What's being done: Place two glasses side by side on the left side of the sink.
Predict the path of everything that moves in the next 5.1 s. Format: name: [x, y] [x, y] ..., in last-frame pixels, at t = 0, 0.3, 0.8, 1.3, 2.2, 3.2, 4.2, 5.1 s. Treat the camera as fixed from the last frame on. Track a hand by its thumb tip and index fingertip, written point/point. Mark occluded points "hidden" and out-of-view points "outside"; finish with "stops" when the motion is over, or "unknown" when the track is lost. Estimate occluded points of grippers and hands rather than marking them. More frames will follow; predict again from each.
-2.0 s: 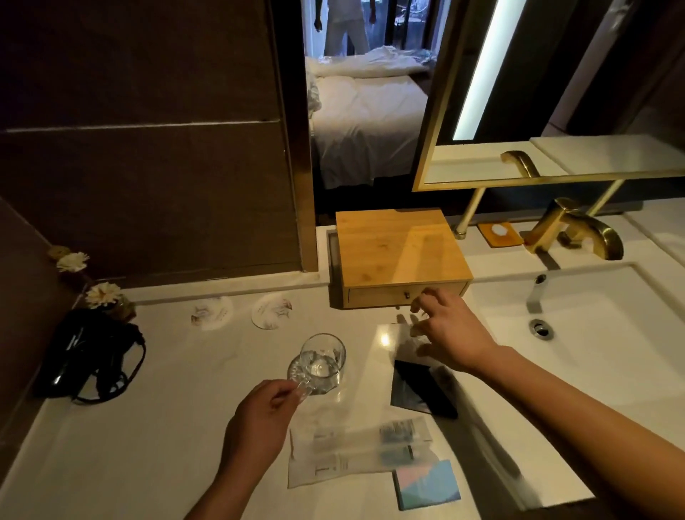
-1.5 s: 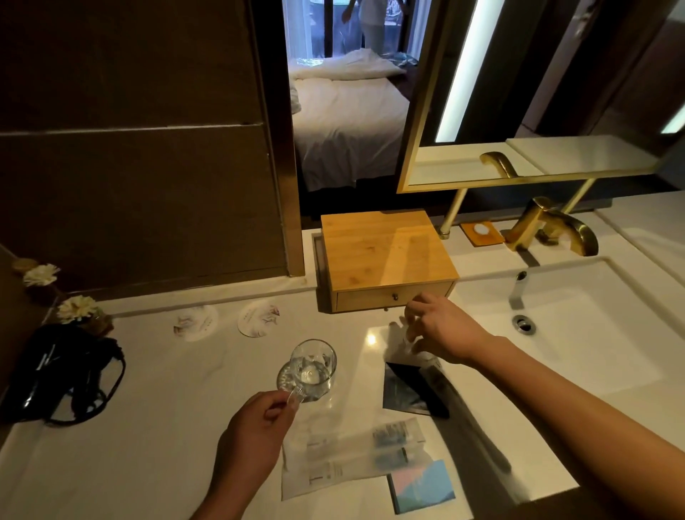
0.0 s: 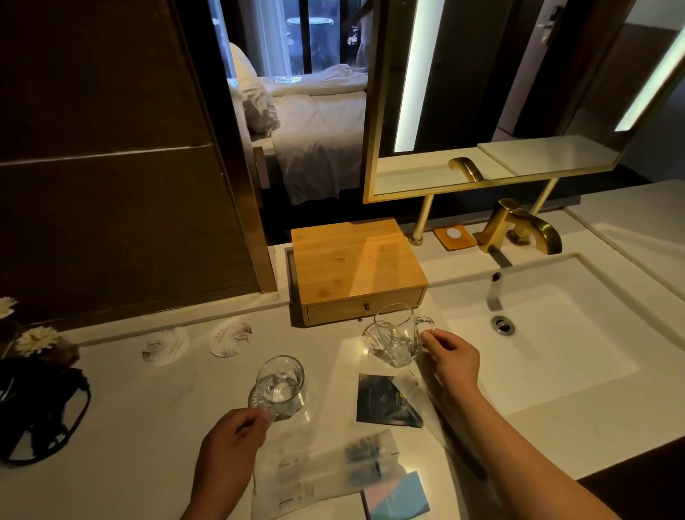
clear glass mug: [280, 387] [281, 386] [281, 386] [281, 386] [230, 390] [145, 336] [144, 336] [150, 337]
clear glass mug: [397, 335] [393, 338] [397, 337] [396, 337] [345, 343] [233, 319] [229, 322] [224, 324]
left hand: [264, 416]/[266, 415] [264, 417]/[265, 415] [264, 417]/[267, 415] [265, 414]/[269, 414] [209, 419]/[218, 424] [129, 360]/[129, 364] [132, 359]/[132, 360] [128, 364]/[136, 360]
right hand: [422, 336]/[422, 331] [418, 344]/[417, 339] [411, 353]/[413, 351] [419, 347]/[418, 343] [356, 351]/[363, 365] [240, 330]/[244, 336] [229, 338]/[233, 348] [218, 341]/[221, 354]

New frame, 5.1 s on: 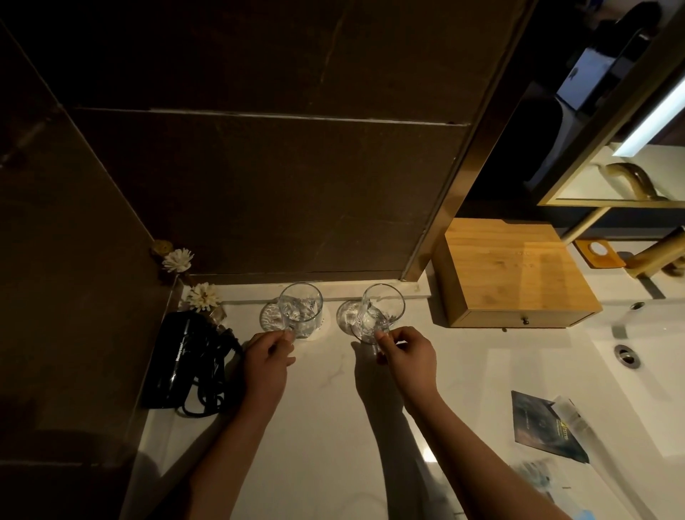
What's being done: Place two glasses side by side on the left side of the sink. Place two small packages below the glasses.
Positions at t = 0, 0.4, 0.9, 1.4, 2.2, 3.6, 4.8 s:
small blue and pink box: [583, 516] [583, 516] [583, 516] [583, 516] [583, 516] outside [311, 411]
black sachet: [546, 426] [546, 426] [546, 426] [546, 426] [546, 426] [532, 403] [383, 371]
left hand: [286, 337]/[291, 332] [290, 335]/[296, 340] [310, 333]/[312, 345] [314, 339]/[317, 346] [385, 433]/[388, 416] outside/[551, 488] [325, 426]/[298, 410]
right hand: [379, 331]/[380, 345] [376, 349]/[389, 345] [386, 381]/[399, 364] [386, 380]/[398, 365] [458, 397]/[454, 385] [540, 424]/[541, 362] [395, 389]/[392, 376]

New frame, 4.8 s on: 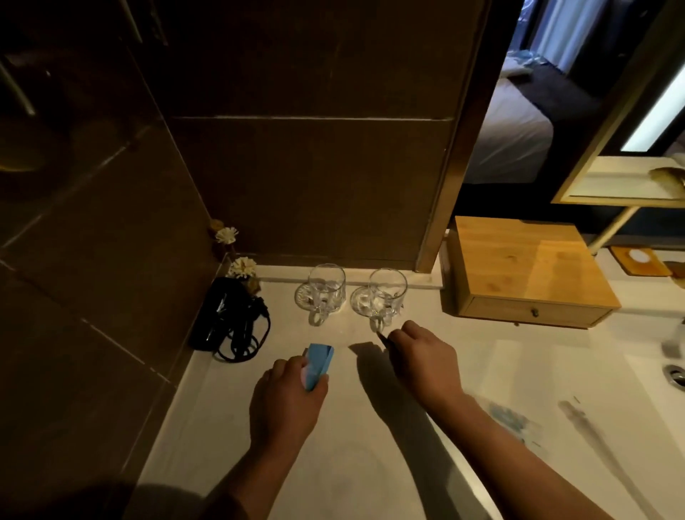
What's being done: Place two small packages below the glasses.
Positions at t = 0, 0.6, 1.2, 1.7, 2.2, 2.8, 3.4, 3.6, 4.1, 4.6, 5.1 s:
small blue and pink box: [317, 366] [319, 368] [317, 365] [319, 355] [319, 354] [319, 352] [321, 350] [321, 346] [323, 340] stops
black sachet: [384, 341] [377, 367] [370, 361] [382, 354] [391, 367] [384, 358] [378, 346] stops
left hand: [327, 379]/[307, 365] [330, 408]/[323, 369] [327, 400]/[320, 370] [328, 384]/[321, 359] [328, 387]/[321, 359] [324, 385]/[321, 358] [324, 388]/[322, 360] [325, 381]/[323, 356] [328, 373]/[324, 348] [331, 374]/[324, 344] [320, 386]/[323, 361]
right hand: [391, 354]/[390, 343] [416, 404]/[424, 378] [376, 392]/[378, 362] [390, 374]/[391, 362] [413, 396]/[429, 378] [390, 392]/[393, 369] [383, 377]/[387, 356] [382, 375]/[387, 352] [381, 369]/[387, 347] [380, 369]/[388, 346] [405, 380]/[409, 366]

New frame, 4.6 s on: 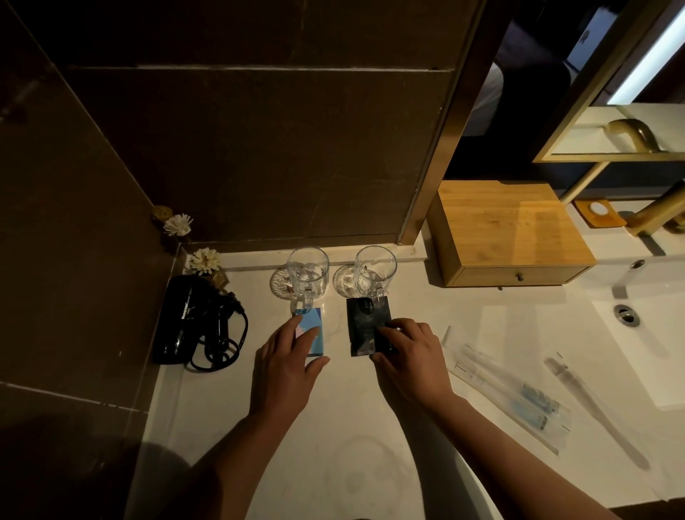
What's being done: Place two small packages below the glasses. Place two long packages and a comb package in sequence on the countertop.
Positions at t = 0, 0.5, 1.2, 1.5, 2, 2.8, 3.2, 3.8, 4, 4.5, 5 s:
long frosted toothbrush package: [504, 406] [504, 406] [504, 406] [497, 397] [442, 412] [303, 424] [296, 454] stops
long frosted toothbrush package: [508, 384] [508, 384] [508, 384] [511, 375] [525, 362] [433, 435] [379, 446] [378, 457] [363, 455] stops
left hand: [324, 365]/[312, 335] [315, 381]/[314, 355] [502, 413]/[505, 386] [500, 419]/[504, 400] [448, 420]/[455, 407] [299, 441]/[305, 446] [289, 437]/[278, 410] [304, 447]/[291, 418] [301, 447]/[291, 419] [299, 446]/[292, 423] [302, 447]/[295, 426]
right hand: [376, 355]/[381, 329] [407, 365]/[408, 348] [564, 412]/[562, 399] [550, 411]/[552, 408] [571, 383]/[571, 379] [483, 389]/[474, 374] [410, 385]/[407, 363] [402, 375]/[400, 374] [386, 373]/[382, 373] [349, 419]/[368, 418] [348, 418]/[357, 422]

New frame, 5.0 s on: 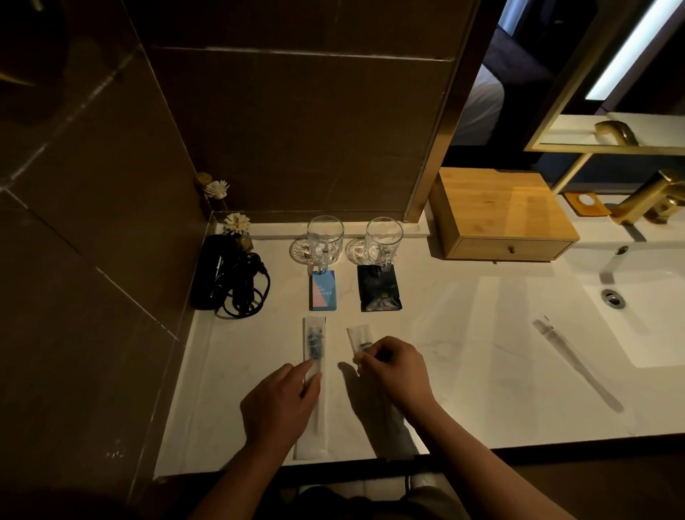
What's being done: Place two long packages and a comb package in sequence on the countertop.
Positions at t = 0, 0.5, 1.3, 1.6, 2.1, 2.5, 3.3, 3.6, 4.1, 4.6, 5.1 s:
comb in frosted package: [578, 363] [578, 363] [578, 363] [578, 363] [578, 363] [578, 363] [570, 357] [568, 357] [504, 365] [423, 383] [410, 381]
left hand: [318, 381]/[312, 365] [321, 378]/[313, 361] [329, 372]/[317, 347] [329, 372]/[317, 347] [324, 371]/[315, 348] [293, 355]/[291, 337] [294, 355]/[290, 331] stops
right hand: [359, 353]/[366, 358] [364, 360]/[367, 355] [363, 352]/[369, 349] [364, 351]/[370, 348] [365, 350]/[372, 343] [414, 360]/[416, 353] [563, 351]/[574, 358] [551, 349]/[566, 359] [493, 344]/[501, 349] [425, 352]/[429, 346] [412, 358]/[410, 357]

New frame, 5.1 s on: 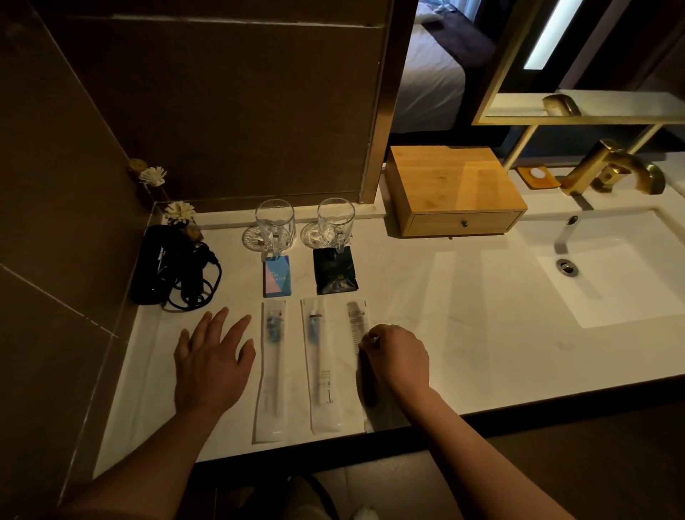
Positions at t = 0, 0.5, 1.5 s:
right hand: [368, 336]/[367, 336] [349, 344]/[360, 338] [349, 346]/[363, 339]

